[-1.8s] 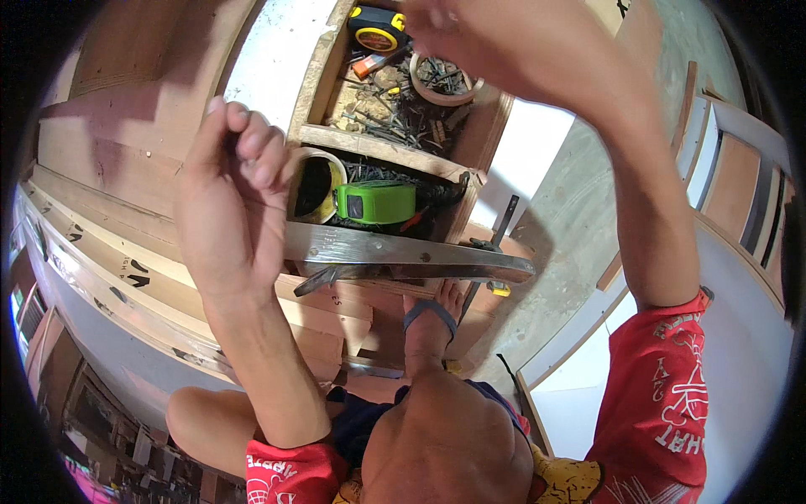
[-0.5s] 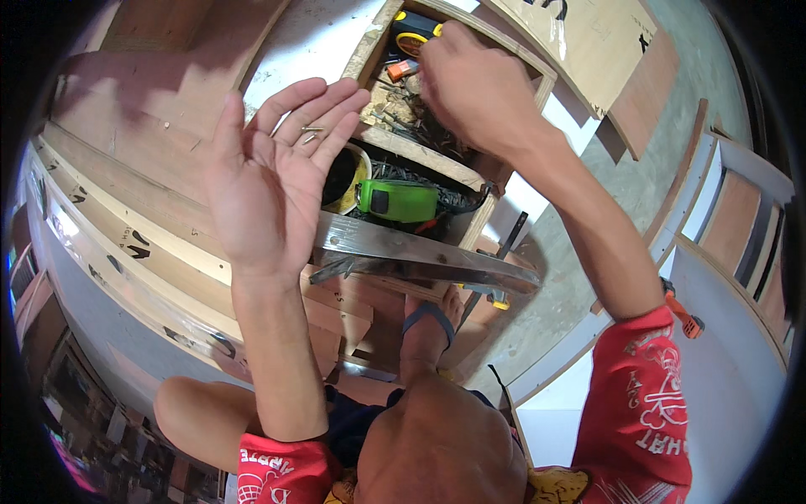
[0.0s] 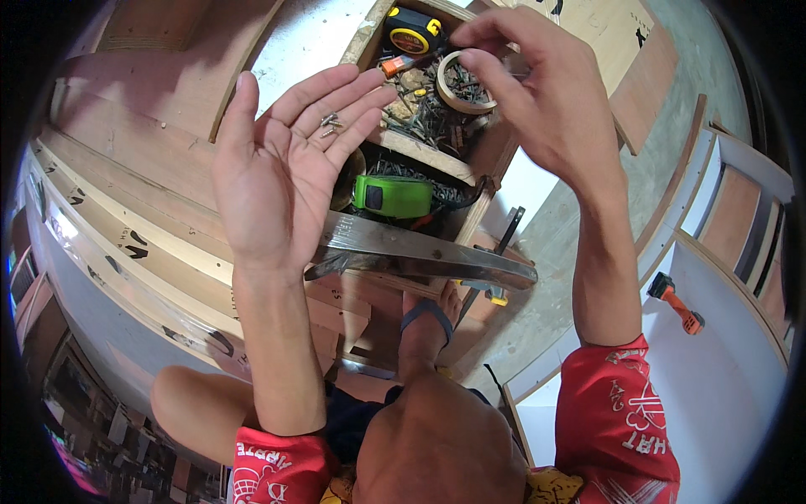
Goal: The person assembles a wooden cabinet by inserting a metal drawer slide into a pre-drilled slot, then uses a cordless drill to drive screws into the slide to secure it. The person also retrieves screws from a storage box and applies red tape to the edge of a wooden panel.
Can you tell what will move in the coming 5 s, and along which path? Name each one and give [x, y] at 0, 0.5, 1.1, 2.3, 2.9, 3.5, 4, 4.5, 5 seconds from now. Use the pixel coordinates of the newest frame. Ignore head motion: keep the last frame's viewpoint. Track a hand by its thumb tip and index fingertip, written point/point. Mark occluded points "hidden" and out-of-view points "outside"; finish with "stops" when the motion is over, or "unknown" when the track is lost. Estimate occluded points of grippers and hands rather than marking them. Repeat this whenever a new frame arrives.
thin masking tape roll: [467, 82] [465, 78] [468, 78] [590, 107] [525, 154] stops
left hand: [243, 77]/[352, 69] [307, 117]/[357, 64] [306, 145]/[348, 62] [379, 78]/[376, 69] [435, 127]/[424, 99] [383, 42]/[330, 40] [382, 46]/[352, 41] stops
right hand: [468, 62]/[466, 44] [471, 112]/[465, 90] [469, 107]/[465, 97] [588, 125]/[592, 113] [506, 178]/[512, 172] [480, 109]/[459, 91] [466, 101]/[453, 97] [456, 89]/[443, 80] [441, 88]/[438, 81]

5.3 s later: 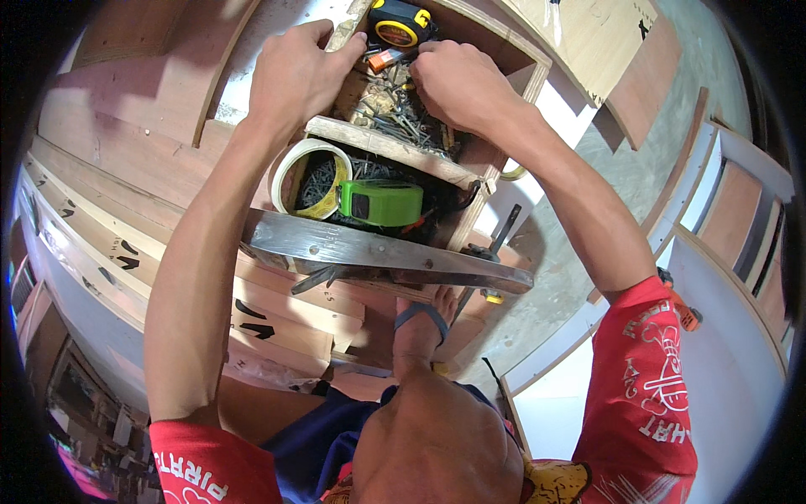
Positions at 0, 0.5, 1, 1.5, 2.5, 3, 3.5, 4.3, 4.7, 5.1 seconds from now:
left hand: [363, 38]/[331, 40] [367, 40]/[325, 35] [364, 39]/[323, 50] [363, 39]/[321, 51] [363, 40]/[318, 61] [328, 4]/[342, 47] outside [330, 84]/[299, 109] stops
right hand: [433, 82]/[431, 75] [434, 68]/[435, 63] [391, 77]/[393, 73] [402, 75]/[402, 72] [447, 86]/[435, 60] [525, 86]/[522, 73] [477, 17]/[480, 8] [385, 93]/[386, 92] [398, 89]/[396, 86] [403, 81]/[405, 75]

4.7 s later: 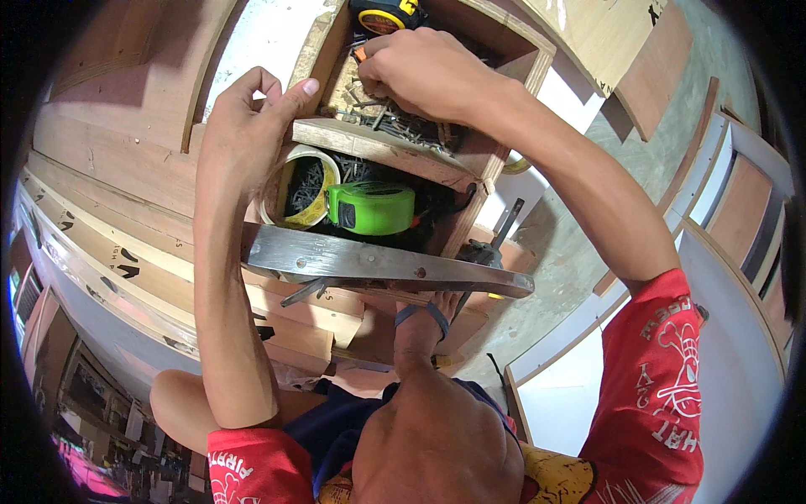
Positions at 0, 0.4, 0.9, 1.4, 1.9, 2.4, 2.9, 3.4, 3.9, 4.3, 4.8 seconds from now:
left hand: [312, 84]/[276, 118] [311, 82]/[277, 114] [273, 35]/[292, 82] [259, 28]/[379, 61] [234, 38]/[273, 59] [309, 75]/[276, 105] [308, 73]/[279, 102] [311, 72]/[282, 103] [311, 72]/[282, 102] [311, 73]/[281, 103] [304, 74]/[275, 104]
right hand: [388, 80]/[386, 77] [393, 72]/[394, 66] [407, 69]/[403, 57] [413, 73]/[405, 59] [454, 87]/[426, 63] [432, 102]/[411, 73] [451, 47]/[462, 42] [418, 89]/[410, 71] [434, 75]/[428, 72] [450, 59]/[438, 47] [435, 76]/[432, 74]

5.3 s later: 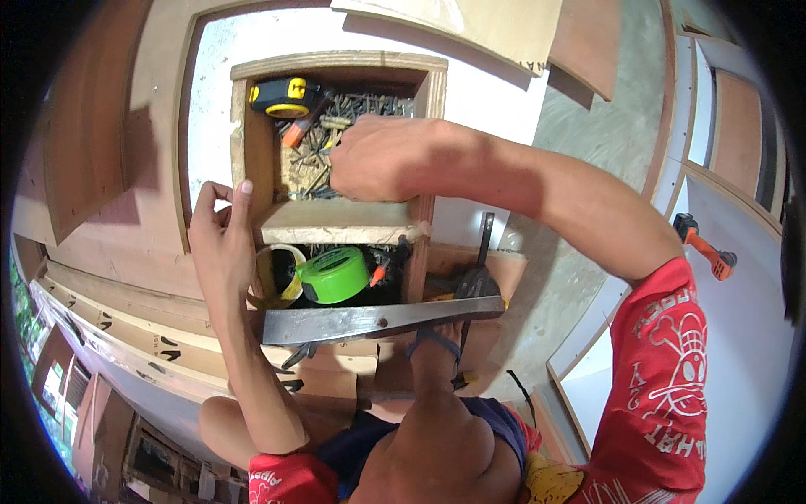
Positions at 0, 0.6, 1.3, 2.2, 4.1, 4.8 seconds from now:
small clear plastic bag: hidden hidden hidden hidden [334, 348] [405, 345]
left hand: [244, 178]/[237, 208] [250, 176]/[239, 203] [253, 169]/[240, 197] [166, 340]/[250, 312] [302, 352]/[332, 339] [400, 356]/[402, 350]
right hand: [358, 186]/[368, 179] [355, 178]/[357, 172] [345, 140]/[330, 146] [286, 349]/[269, 334] [358, 347]/[331, 319] [408, 336]/[418, 336]

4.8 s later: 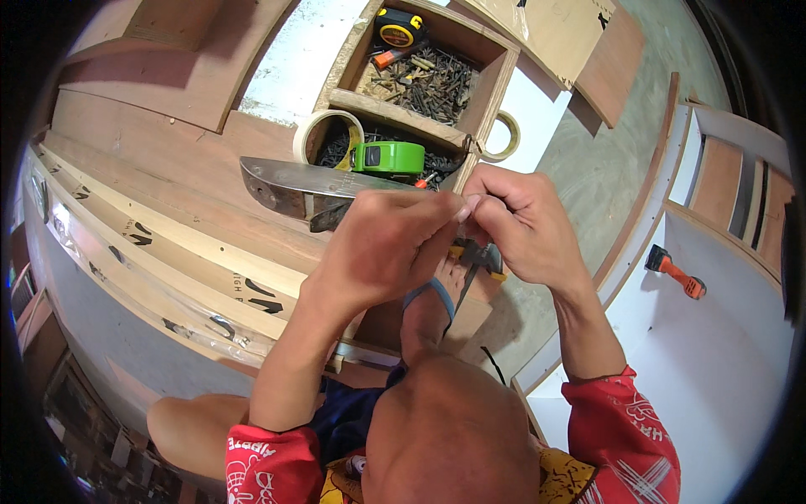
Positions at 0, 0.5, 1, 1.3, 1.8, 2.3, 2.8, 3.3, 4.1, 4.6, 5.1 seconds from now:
small clear plastic bag: [463, 209] [476, 199] [458, 186] [433, 148] [350, 109] [388, 84] [393, 80] [399, 84] [421, 70] hidden hidden
left hand: [457, 218]/[461, 211] [460, 213]/[472, 193] [437, 194]/[443, 180] [417, 138]/[425, 156] [336, 82]/[358, 113] [392, 99]/[396, 110] [387, 94]/[382, 102] [396, 84]/[389, 93] [411, 72]/[405, 77] [246, 37]/[280, 48] [176, 136]/[199, 128]
right hand: [471, 197]/[471, 212] [482, 183]/[471, 206] [468, 160]/[455, 188] [458, 135]/[438, 168] [477, 73]/[492, 92] [408, 92]/[399, 84] [429, 76]/[419, 65] [433, 68]/[404, 66] [448, 79]/[432, 64] [454, 53]/[449, 34] [154, 197]/[117, 188]

